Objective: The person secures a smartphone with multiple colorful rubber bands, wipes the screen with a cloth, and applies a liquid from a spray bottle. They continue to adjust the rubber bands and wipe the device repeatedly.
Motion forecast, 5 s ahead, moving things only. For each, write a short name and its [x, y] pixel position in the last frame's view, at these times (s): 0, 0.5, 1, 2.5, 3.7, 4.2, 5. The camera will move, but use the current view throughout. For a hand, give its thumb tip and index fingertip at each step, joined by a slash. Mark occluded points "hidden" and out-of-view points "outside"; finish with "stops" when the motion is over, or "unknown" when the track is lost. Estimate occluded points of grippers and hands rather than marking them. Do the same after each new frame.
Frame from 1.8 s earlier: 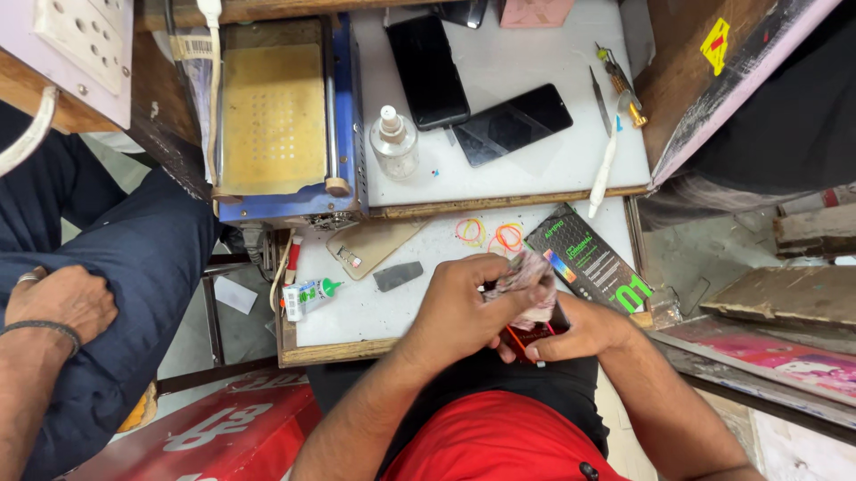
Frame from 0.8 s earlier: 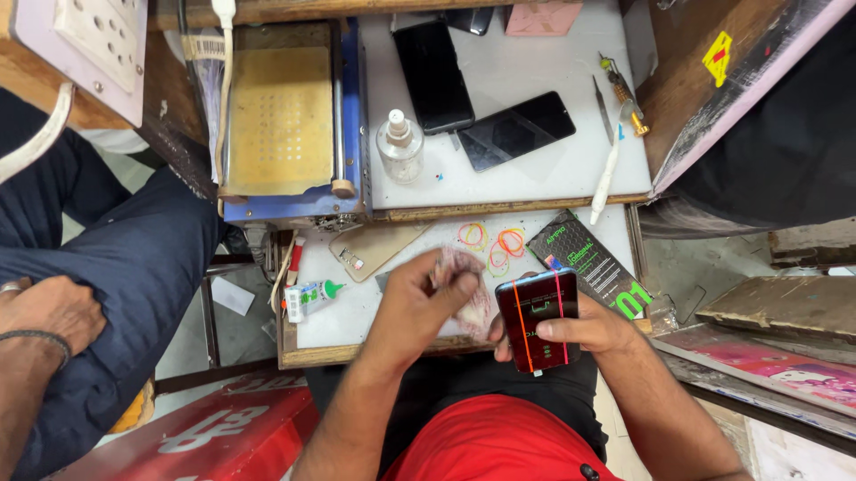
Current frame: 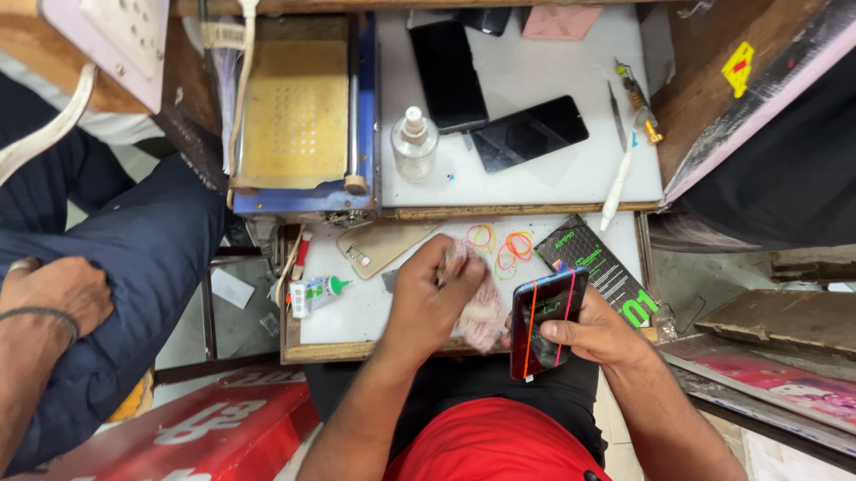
smartphone with green-printed screen film: [547, 322] [554, 317] [550, 325] [553, 320] [557, 319] [555, 320] [566, 296]
pink patterned cloth: [477, 305] [499, 309] [503, 319] [456, 312] [510, 316] [510, 330] [529, 364]
left hand: [492, 257]/[491, 267] [516, 295]/[507, 296] [508, 291]/[500, 285] [458, 299]/[464, 287] [513, 292]/[518, 284] [514, 306]/[519, 294] [545, 313]/[530, 321]
right hand: [543, 327]/[521, 304] [543, 321]/[536, 292] [545, 325]/[536, 301] [542, 325]/[541, 305] [540, 326]/[537, 300] [546, 320]/[540, 287] [559, 282]/[549, 248]

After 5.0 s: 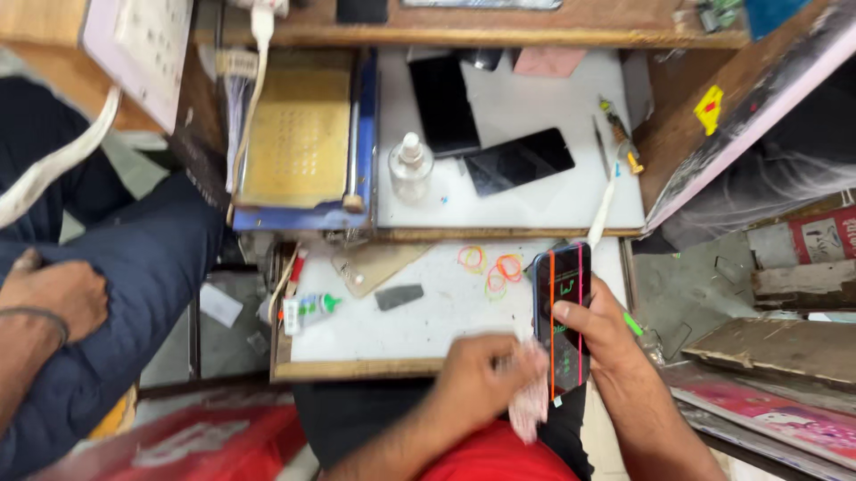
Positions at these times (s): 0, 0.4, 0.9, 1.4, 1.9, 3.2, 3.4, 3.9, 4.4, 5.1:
smartphone with green-printed screen film: [562, 321] [565, 320] [617, 323] [438, 352] [434, 356] [462, 314] [506, 308] [477, 327] [485, 356] [455, 393]
pink patterned cloth: [527, 389] [535, 404] [532, 209] [562, 62] stops
green rubber band: [496, 283] [496, 283] [496, 283] [496, 283] [492, 275] [467, 290] [494, 315] [485, 294] [489, 306] [474, 349]
left hand: [541, 337]/[527, 345] [553, 352]/[527, 363] [559, 260]/[538, 212] [421, 327]/[420, 307] [431, 339]/[429, 312] [471, 307]/[463, 286] [489, 317]/[493, 300] [479, 315]/[472, 289] [484, 329]/[490, 311] [461, 386]/[461, 352]
right hand: [555, 307]/[544, 274] [557, 299]/[542, 277] [623, 303]/[613, 291] [508, 301]/[502, 297] [498, 292]/[501, 289] [554, 306]/[548, 299] [591, 282]/[571, 272] [524, 301]/[521, 286] [522, 302]/[510, 282] [499, 298]/[501, 286]

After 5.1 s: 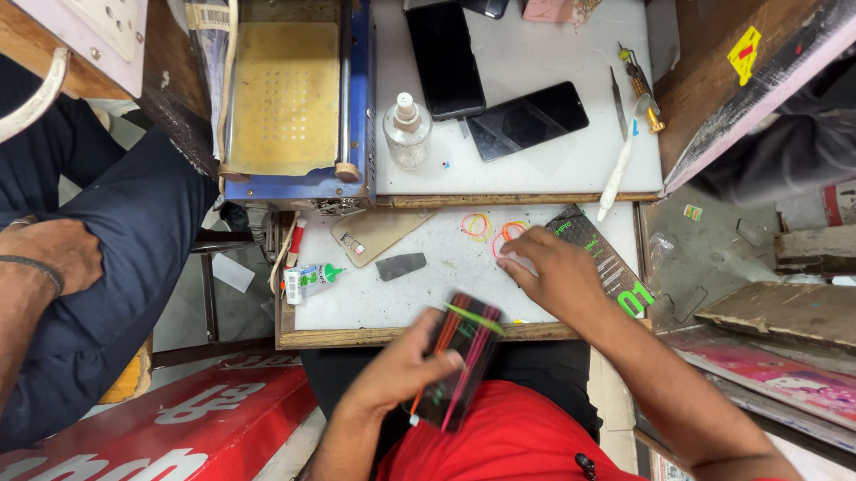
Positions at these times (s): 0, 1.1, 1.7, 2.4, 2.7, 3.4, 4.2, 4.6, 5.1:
smartphone with green-printed screen film: [455, 361] [446, 290] [441, 284] [480, 304] [477, 304] [429, 307] [460, 283] [438, 280] [499, 313]
green rubber band: [475, 318] [452, 254] [442, 256] [486, 268] [482, 262] [440, 270] [461, 239] [435, 231] [455, 350]
pink rubber band: [506, 244] [475, 285] [498, 277] [484, 285] [478, 284] [433, 290] [460, 262] [437, 258] [481, 334]
pink rubber band: [475, 224] [475, 224] [475, 224] [475, 224] [475, 224] [475, 224] [516, 247] [541, 261] [575, 247]
left hand: [460, 354]/[462, 320] [446, 300]/[447, 274] [448, 298]/[446, 272] [478, 308]/[478, 283] [474, 310]/[443, 270] [428, 334]/[425, 301] [463, 297]/[462, 261] [443, 296]/[447, 250] [440, 366]/[490, 314]
right hand: [503, 267]/[506, 255] [584, 311]/[574, 313] [573, 297]/[557, 292] [523, 292]/[527, 276] [520, 298]/[523, 292] [505, 277]/[495, 266] [489, 264]/[488, 266] [650, 246]/[617, 240] [549, 277]/[546, 234]

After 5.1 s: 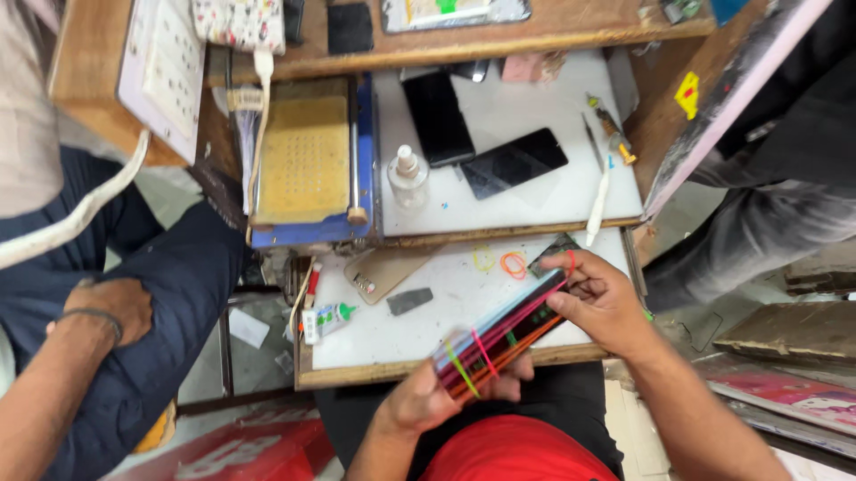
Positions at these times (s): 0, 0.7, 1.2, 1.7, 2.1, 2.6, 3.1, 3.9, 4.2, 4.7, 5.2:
smartphone with green-printed screen film: [502, 335] [508, 347] [491, 362] [544, 352] [542, 352] [540, 350] [528, 346] [509, 351] [477, 364] [433, 351] [461, 318]
green rubber band: [461, 370] [479, 396] [490, 412] [562, 402] [561, 399] [559, 399] [546, 387] [515, 378] [482, 400] hidden hidden
pink rubber band: [484, 354] [487, 378] [489, 392] [555, 379] [553, 379] [551, 377] [538, 372] [513, 369] [481, 389] hidden hidden
pink rubber band: [567, 270] [510, 317] hidden hidden hidden hidden hidden [530, 316] [509, 309] [500, 326] [464, 325]
small SIM card tray: [364, 283] [364, 283] [364, 283] [375, 286] [385, 283] [458, 316] [479, 323] hidden hidden hidden hidden
left hand: [448, 385]/[492, 336] [509, 372]/[511, 316] [495, 335]/[509, 333] [370, 288]/[370, 277] [383, 283]/[381, 272] [474, 316]/[475, 308] [481, 325]/[480, 316] [487, 370]/[503, 329] [471, 384]/[519, 340] [444, 399]/[473, 323] [478, 349]/[467, 291]
right hand: [547, 300]/[540, 261] [523, 370]/[496, 318] [528, 321]/[509, 302] [538, 304]/[520, 303] [538, 306]/[519, 308] [537, 306]/[519, 308] [529, 317]/[516, 312] [521, 338]/[513, 331] [516, 331]/[502, 318] [545, 310]/[559, 316] [528, 414]/[505, 369]

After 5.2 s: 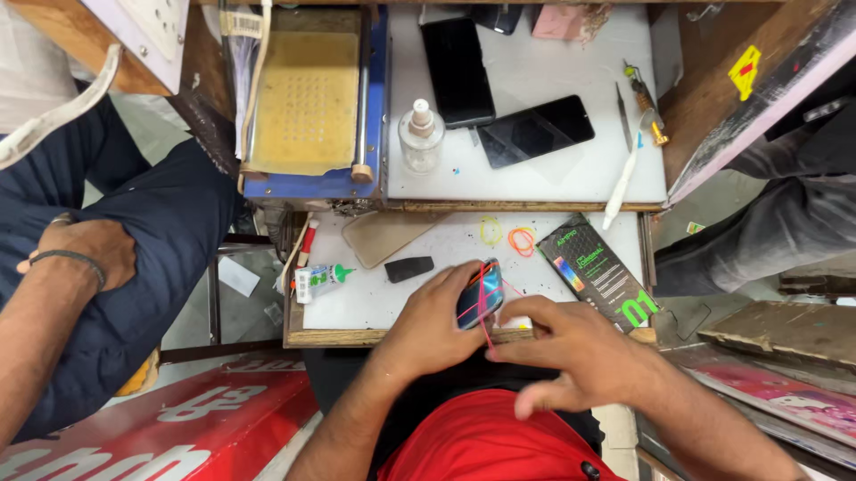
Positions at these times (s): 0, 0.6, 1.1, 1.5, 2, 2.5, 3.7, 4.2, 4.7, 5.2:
smartphone with green-printed screen film: [479, 297] [492, 315] [486, 397] [490, 395] [408, 343] [427, 353] [498, 343] [432, 321] [509, 310] [539, 358]
green rubber band: hidden hidden [457, 425] [449, 434] [423, 392] [444, 403] hidden [437, 372] hidden hidden
pink rubber band: hidden hidden [473, 411] [466, 417] [417, 372] [437, 380] hidden [435, 355] hidden hidden
pink rubber band: [484, 305] [500, 311] [519, 334] [537, 355] [397, 296] [411, 301] hidden [429, 283] [448, 286] [466, 288]
yellow rubber band: [490, 232] [490, 232] [490, 232] [490, 232] [490, 232] [503, 236] [571, 313] [516, 304] [494, 332] [559, 335]
left hand: [493, 331]/[489, 269] [511, 342]/[503, 281] [541, 387]/[547, 395] [509, 387]/[540, 390] [408, 341]/[433, 295] [428, 366]/[463, 319] [492, 390]/[517, 349] [441, 350]/[480, 305] [508, 346]/[484, 294] [516, 380]/[534, 331]
right hand: [538, 405]/[519, 356] [522, 376]/[516, 334] [543, 353]/[540, 354] [497, 318]/[516, 342] [518, 261]/[520, 247] [512, 254]/[517, 246] [612, 290]/[566, 308] [694, 255]/[675, 273] [555, 351]/[548, 324] [675, 325]/[548, 278]

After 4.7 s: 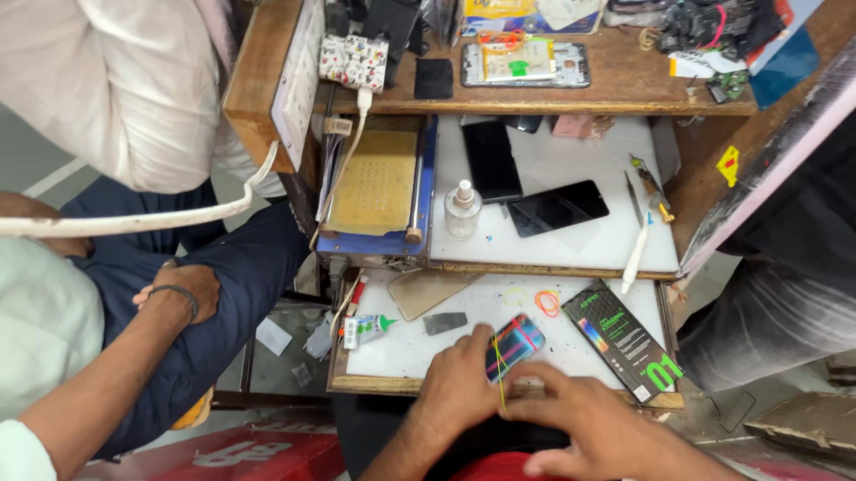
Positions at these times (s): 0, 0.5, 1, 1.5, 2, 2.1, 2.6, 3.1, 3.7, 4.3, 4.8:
smartphone with green-printed screen film: [512, 347] [540, 387] [480, 355] [478, 362] [484, 364] [487, 362] [520, 340] [496, 344] [510, 347] [524, 351] [526, 322]
green rubber band: hidden hidden hidden [485, 417] [487, 418] [491, 414] [518, 389] [497, 393] [509, 398] [520, 401] [504, 365]
pink rubber band: hidden hidden hidden [482, 395] [485, 395] [489, 393] [520, 369] [497, 371] [510, 380] [523, 382] [513, 348]
pink rubber band: [455, 321] [470, 324] [485, 327] [472, 312] [480, 315] [486, 313] [522, 291] [495, 291] [513, 305] [531, 309] [542, 285]
yellow rubber band: [500, 367] [551, 344] [474, 330] [480, 323] [490, 329] [492, 329] [515, 308] [497, 308] [510, 317] [523, 314] [523, 283]
left hand: [514, 380]/[490, 335] [521, 408]/[533, 362] [492, 381]/[502, 328] [452, 348]/[511, 347] [442, 338]/[520, 352] [446, 339]/[524, 351] [486, 331]/[485, 320] [482, 331]/[472, 298] [497, 345]/[481, 303] [516, 351]/[495, 305] [508, 386]/[498, 340]
right hand: [557, 384]/[550, 360] [642, 342]/[541, 314] [522, 358]/[512, 346] [546, 350]/[520, 357] [553, 359]/[527, 360] [556, 358]/[533, 354] [550, 318]/[531, 301] [529, 339]/[503, 299] [560, 328]/[552, 289] [570, 306]/[565, 297] [549, 305]/[533, 291]

